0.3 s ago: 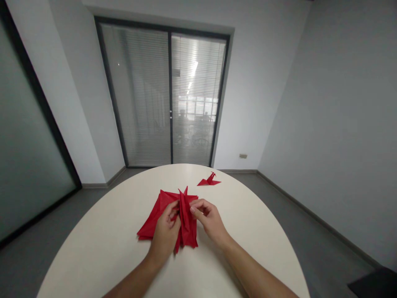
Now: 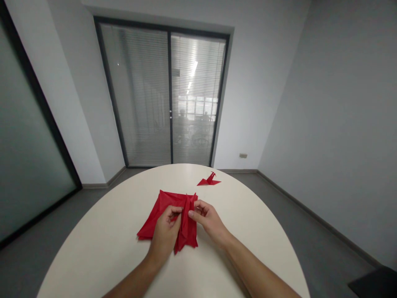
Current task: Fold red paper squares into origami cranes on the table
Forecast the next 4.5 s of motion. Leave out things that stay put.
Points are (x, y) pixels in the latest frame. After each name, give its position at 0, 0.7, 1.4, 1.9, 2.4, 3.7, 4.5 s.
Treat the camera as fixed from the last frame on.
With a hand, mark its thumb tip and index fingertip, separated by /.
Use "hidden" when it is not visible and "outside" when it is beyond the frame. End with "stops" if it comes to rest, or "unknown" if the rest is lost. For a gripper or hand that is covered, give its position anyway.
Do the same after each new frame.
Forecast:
red origami paper: (185, 220) (188, 223) (190, 214) (192, 208) (190, 206) (172, 213) (164, 209)
left hand: (184, 213)/(184, 212) (182, 210)/(182, 207) (174, 212)/(176, 207) (182, 210)/(187, 201) (172, 206)/(171, 203) (157, 189)/(158, 197) (181, 233)/(185, 211)
right hand: (188, 213)/(188, 210) (194, 208)/(198, 209) (203, 198)/(194, 199) (205, 208)/(203, 199) (212, 206)/(212, 178) (199, 216)/(189, 219) (206, 183)/(204, 176)

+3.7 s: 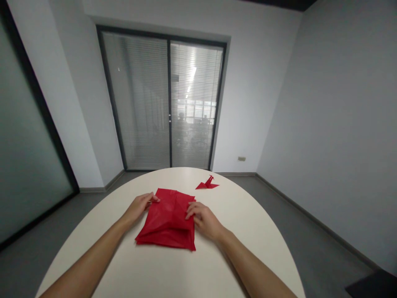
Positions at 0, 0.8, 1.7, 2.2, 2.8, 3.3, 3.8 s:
red origami paper: (207, 185) (200, 179) (191, 213) (189, 214) (180, 216) (180, 212) (180, 209)
left hand: (156, 193)/(157, 200) (179, 235)/(183, 214) (195, 219)/(190, 209) (186, 218)/(186, 215) (178, 215)/(180, 214) (186, 218)/(186, 211) (180, 215)/(181, 214)
right hand: (196, 218)/(186, 221) (203, 187)/(201, 180) (190, 216)/(193, 200) (192, 210)/(194, 211) (185, 222)/(189, 219) (189, 213)/(188, 213) (184, 220)/(189, 209)

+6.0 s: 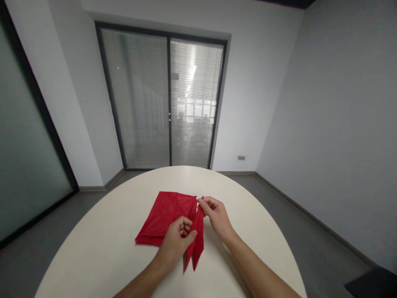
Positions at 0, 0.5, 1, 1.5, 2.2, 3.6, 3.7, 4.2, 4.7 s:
left hand: (199, 230)/(194, 229) (192, 219)/(189, 223) (189, 216)/(187, 218) (189, 216)/(185, 220) (190, 216)/(188, 218) (188, 213)/(184, 223) (188, 213)/(184, 223) (189, 214)/(186, 224) (191, 216)/(187, 225)
right hand: (198, 200)/(197, 207) (192, 214)/(192, 210) (191, 221)/(189, 211) (194, 213)/(190, 212) (193, 214)/(191, 212) (205, 202)/(203, 201) (205, 202)/(204, 203) (199, 219)/(196, 199) (202, 223)/(193, 216)

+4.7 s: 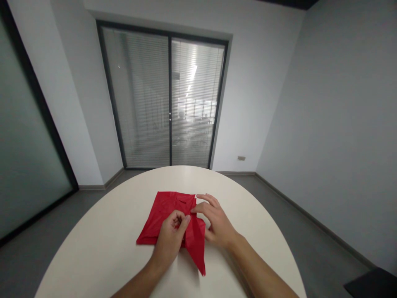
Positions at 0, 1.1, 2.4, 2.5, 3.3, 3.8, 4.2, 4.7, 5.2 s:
red origami paper: (194, 233) (190, 224) (192, 223) (192, 223) (192, 220) (191, 218) (192, 219) (193, 214) (190, 218)
left hand: (189, 215)/(186, 224) (182, 213)/(183, 212) (177, 208)/(182, 205) (180, 209)/(183, 206) (184, 213)/(182, 208) (179, 210)/(178, 209) (178, 208)/(177, 209) (179, 208)/(177, 210) (182, 214)/(183, 214)
right hand: (201, 222)/(192, 215) (198, 216)/(200, 216) (201, 216)/(194, 217) (201, 215)/(195, 215) (202, 214)/(198, 214) (203, 211)/(199, 209) (207, 206)/(200, 207) (206, 203)/(204, 207) (197, 215)/(198, 195)

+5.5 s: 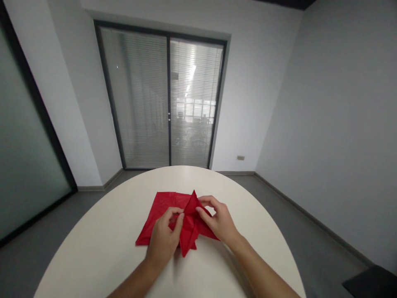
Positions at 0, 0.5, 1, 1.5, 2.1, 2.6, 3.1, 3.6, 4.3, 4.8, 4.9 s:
red origami paper: (192, 221) (191, 218) (188, 220) (194, 219) (193, 215) (181, 213) (166, 206) (161, 216) (167, 221) (173, 217) (173, 217)
stack of red paper squares: (148, 234) (148, 234) (148, 234) (148, 234) (148, 234) (148, 234) (148, 234) (148, 234) (148, 234) (155, 243) (159, 244)
left hand: (183, 214)/(184, 214) (183, 212)/(182, 212) (184, 215)/(181, 218) (182, 212)/(183, 211) (176, 203)/(176, 209) (162, 197)/(163, 204) (147, 194)/(149, 196) (148, 207)/(152, 199) (158, 212)/(166, 203) (197, 236)/(191, 213) (201, 240)/(197, 215)
right hand: (198, 208)/(196, 201) (200, 213)/(195, 197) (200, 215)/(191, 212) (207, 206)/(201, 204) (210, 193)/(210, 191) (197, 209)/(194, 203) (185, 197)/(188, 189) (169, 209)/(169, 202) (170, 220)/(176, 201) (198, 200)/(194, 200) (200, 200)/(196, 200)

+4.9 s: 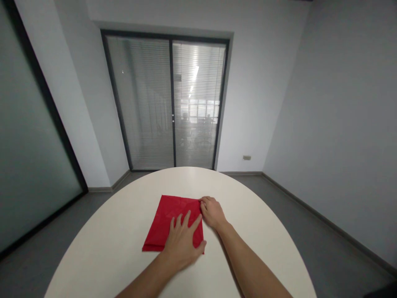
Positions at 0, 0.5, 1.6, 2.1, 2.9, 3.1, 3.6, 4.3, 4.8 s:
red origami paper: (175, 219) (145, 201) (128, 200) (128, 200) (128, 199) (128, 197) (161, 196) (179, 212) (192, 226)
stack of red paper squares: (156, 247) (128, 219) (113, 207) stops
left hand: (203, 242)/(199, 217) (164, 217)/(166, 203) (177, 210)/(178, 201) unknown
right hand: (202, 201)/(199, 202) (211, 199)/(209, 200) (196, 208)/(202, 196) (196, 208)/(201, 196) unknown

